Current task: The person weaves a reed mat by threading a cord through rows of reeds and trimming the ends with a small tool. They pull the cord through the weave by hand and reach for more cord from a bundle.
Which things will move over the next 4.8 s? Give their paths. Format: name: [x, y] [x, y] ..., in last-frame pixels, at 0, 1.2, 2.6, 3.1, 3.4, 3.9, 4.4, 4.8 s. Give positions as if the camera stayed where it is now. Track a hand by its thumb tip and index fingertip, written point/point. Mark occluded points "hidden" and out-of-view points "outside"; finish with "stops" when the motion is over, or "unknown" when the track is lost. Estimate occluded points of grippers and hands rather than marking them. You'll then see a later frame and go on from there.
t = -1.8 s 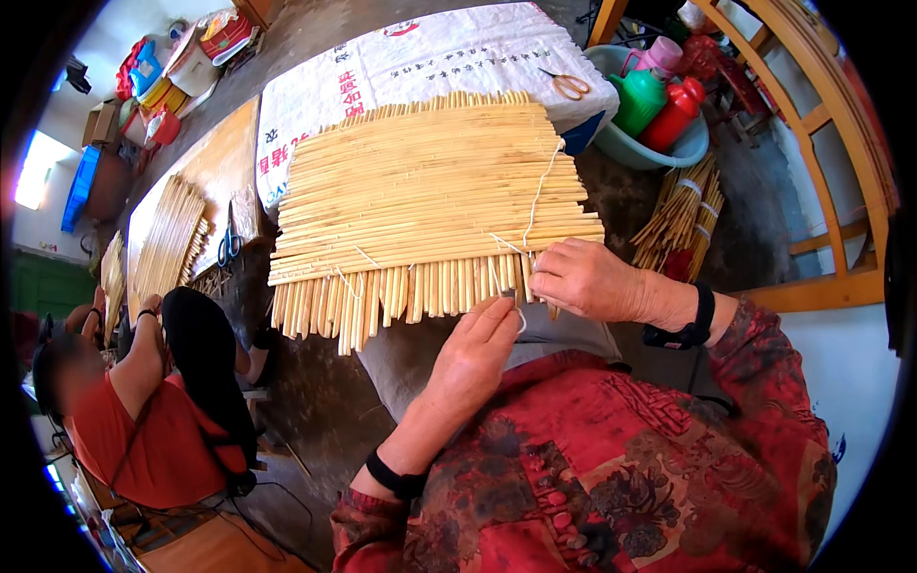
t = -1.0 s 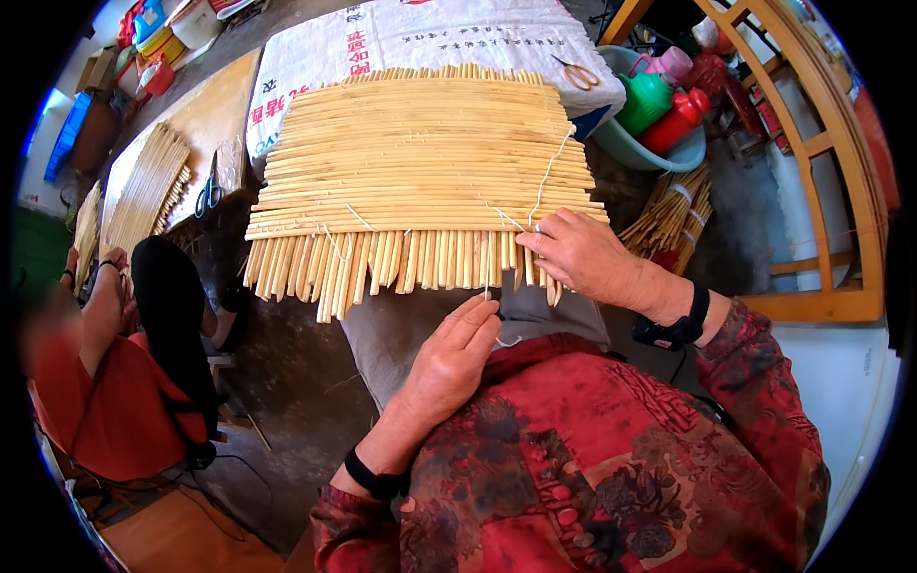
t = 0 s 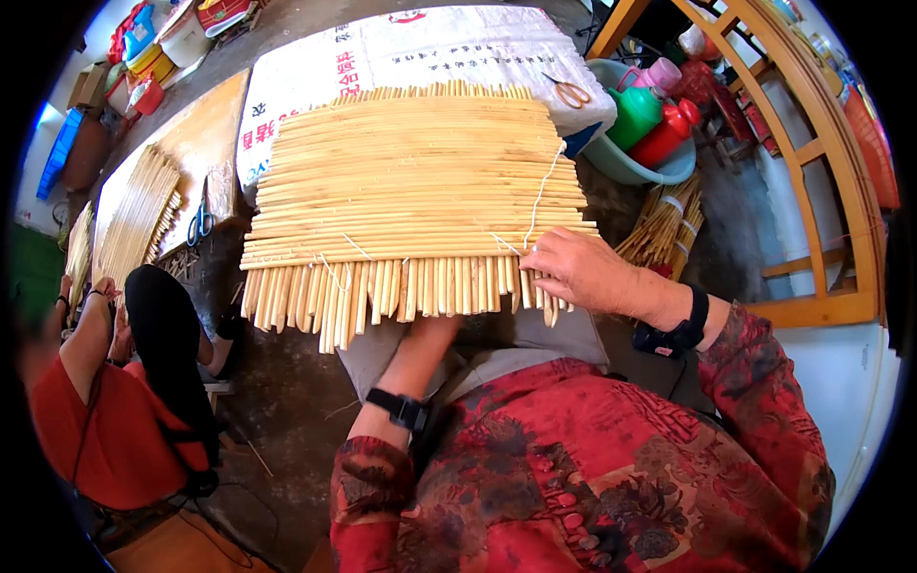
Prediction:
woven reed mat: [415, 205] [415, 198] [406, 185] [409, 198] stops
long white cord: [527, 236] [539, 196] hidden [513, 237] [541, 172] [546, 163] [541, 168] [505, 227]
left hand: [475, 273]/[469, 238] [465, 318]/[457, 288] [473, 239]/[479, 212] [474, 240]/[478, 212] [470, 239]/[470, 210] stops
right hand: [545, 287]/[531, 267] [516, 239]/[524, 234] [489, 233]/[503, 222] [509, 238]/[515, 239] [494, 234]/[510, 224] [499, 231]/[507, 229] [504, 226]/[512, 219] [506, 238]/[515, 239]

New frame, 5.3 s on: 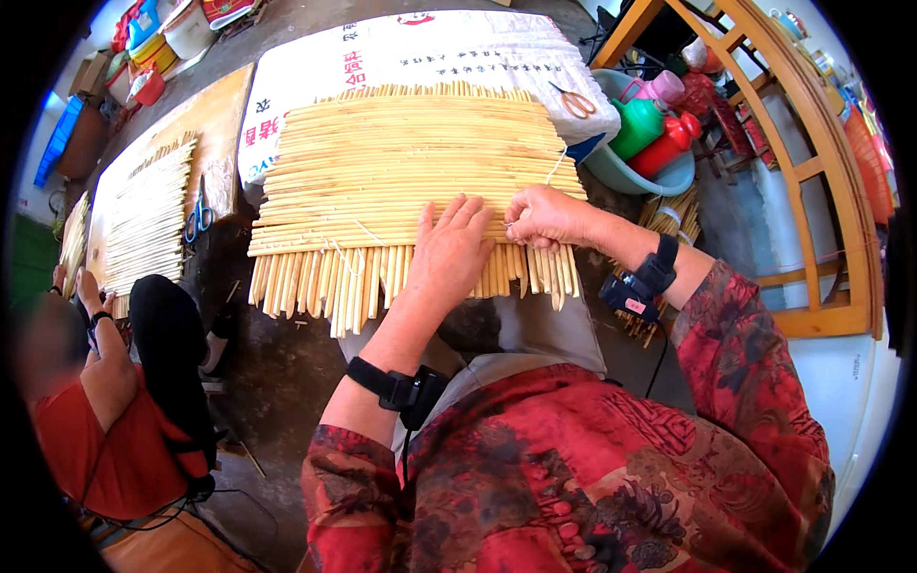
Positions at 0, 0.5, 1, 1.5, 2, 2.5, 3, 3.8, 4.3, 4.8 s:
woven reed mat: [415, 198] [415, 198] [415, 198] [415, 198] [415, 198] [415, 198] [416, 206] [431, 193] [414, 126] [436, 161]
long white cord: [545, 183] [535, 222] [536, 229] [566, 187] [522, 257] [526, 263] [603, 266] [532, 299] [550, 253] [571, 292]
left hand: [487, 240]/[485, 210] [484, 243]/[485, 212] [498, 239]/[503, 227] [505, 232]/[510, 225] [544, 326]/[549, 321] [552, 321]/[574, 296] [515, 300]/[528, 257] [498, 256]/[512, 226] [488, 154]/[504, 134] [494, 221]/[509, 190]
right hand: [507, 234]/[521, 238] [524, 262]/[530, 262] [526, 264]/[519, 259] [510, 245]/[511, 227] [512, 244]/[504, 214] [509, 245]/[501, 238] [644, 280]/[632, 278] [529, 411]/[534, 401] [565, 362]/[571, 357] [629, 365]/[623, 359]

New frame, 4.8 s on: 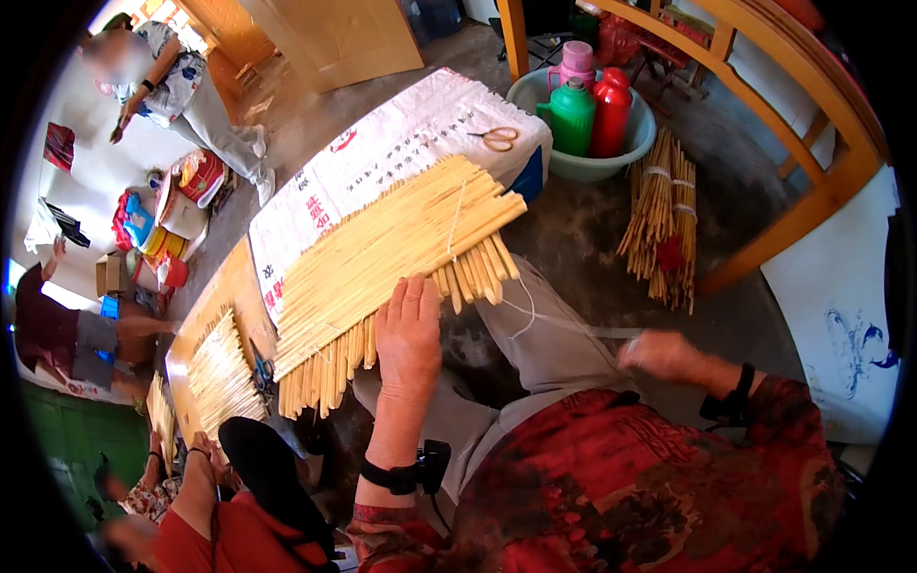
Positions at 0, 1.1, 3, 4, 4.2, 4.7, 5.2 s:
woven reed mat: [390, 272] [390, 301] [377, 347] [403, 286] stops
long white cord: [552, 321] [470, 289] [638, 191] [452, 7] [398, 9] [428, 120] [436, 118]
left hand: [428, 310]/[425, 282] [461, 350]/[455, 326] [411, 204]/[442, 198] [402, 383]/[391, 364] [407, 381]/[393, 364] [413, 386]/[396, 367] [410, 391]/[397, 372]
right hand: [640, 361]/[630, 358] [475, 280]/[477, 273] [581, 38]/[597, 57] outside outside [449, 149]/[449, 150] [465, 141]/[458, 141]

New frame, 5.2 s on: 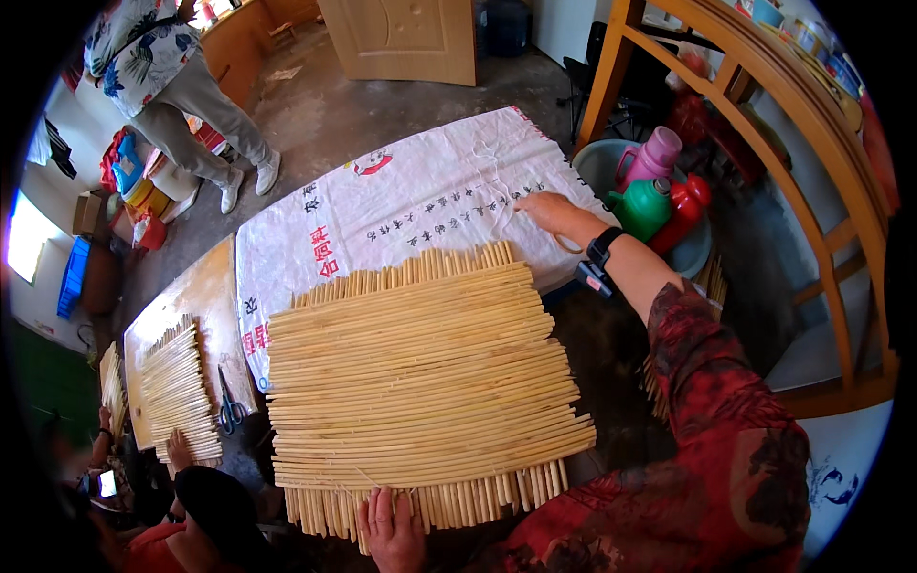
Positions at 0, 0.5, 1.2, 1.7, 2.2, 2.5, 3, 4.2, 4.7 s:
woven reed mat: [420, 387] [408, 392] [413, 395] [435, 383] [420, 400] [426, 389] [419, 384] [414, 387] [420, 412]
long white cord: [497, 175] [492, 201] [807, 283] [804, 356] [769, 361] [709, 317] [693, 231] [645, 305] hidden
left hand: [417, 516]/[406, 498] [411, 519]/[402, 502] [389, 499]/[379, 481] [402, 486]/[390, 470] [398, 488]/[388, 470] [396, 502]/[387, 483] [398, 515]/[391, 492] [396, 518]/[391, 493] [419, 531]/[412, 512]
right hand: [525, 216]/[515, 211] [501, 225]/[502, 224] unknown

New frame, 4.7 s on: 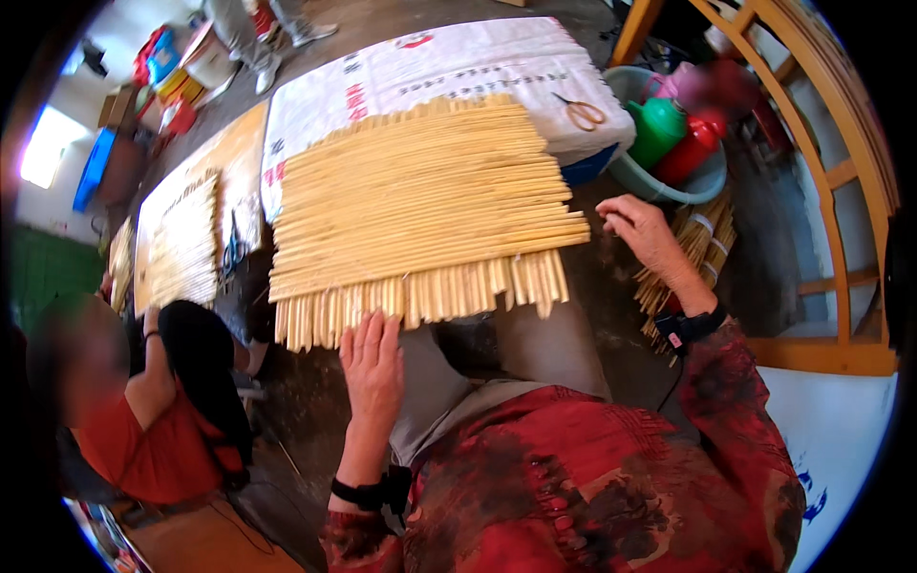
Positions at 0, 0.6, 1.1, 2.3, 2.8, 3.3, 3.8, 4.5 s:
woven reed mat: [423, 218] [381, 232] [381, 236] [385, 235] [374, 245] [374, 245] [378, 248] [406, 238]
thin white stitching cord: hidden [361, 298] hidden [346, 306] [368, 314] [373, 312] [342, 310] hidden
left hand: [395, 351]/[392, 319] [415, 359]/[410, 333] [365, 314]/[359, 308] [372, 341]/[371, 331] [391, 353]/[392, 334] [393, 351]/[392, 331] [362, 331]/[358, 313] [363, 292]/[370, 286]
right hand: [611, 221]/[602, 210] [395, 276]/[403, 266] [381, 263]/[384, 261] [434, 282]/[435, 271] [387, 290]/[390, 278] [386, 280]/[391, 274] [408, 276]/[404, 272] [473, 337]/[464, 336]

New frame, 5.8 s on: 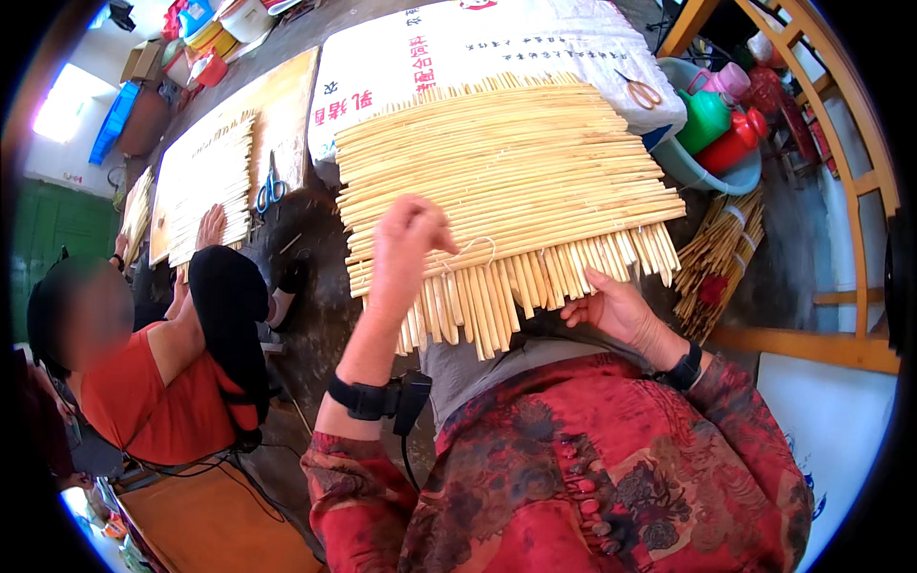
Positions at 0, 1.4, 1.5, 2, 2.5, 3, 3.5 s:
woven reed mat: [499, 201] [502, 204] [489, 202] [502, 197] [503, 197] [515, 195] [537, 179]
thin white stitching cord: [474, 245] [433, 216] [424, 216] [449, 218] [458, 211] stops
left hand: [436, 211]/[440, 217] [436, 251]/[443, 236] [442, 255]/[447, 244] [462, 282]/[466, 262] [473, 311]/[472, 272] [455, 314]/[468, 262] [461, 281]/[471, 241]
right hand: [591, 264]/[564, 276] [581, 337]/[559, 314] [560, 312]/[539, 289] [491, 286]/[495, 277] [524, 321]/[517, 308] [568, 312]/[554, 295] [598, 253]/[584, 236]

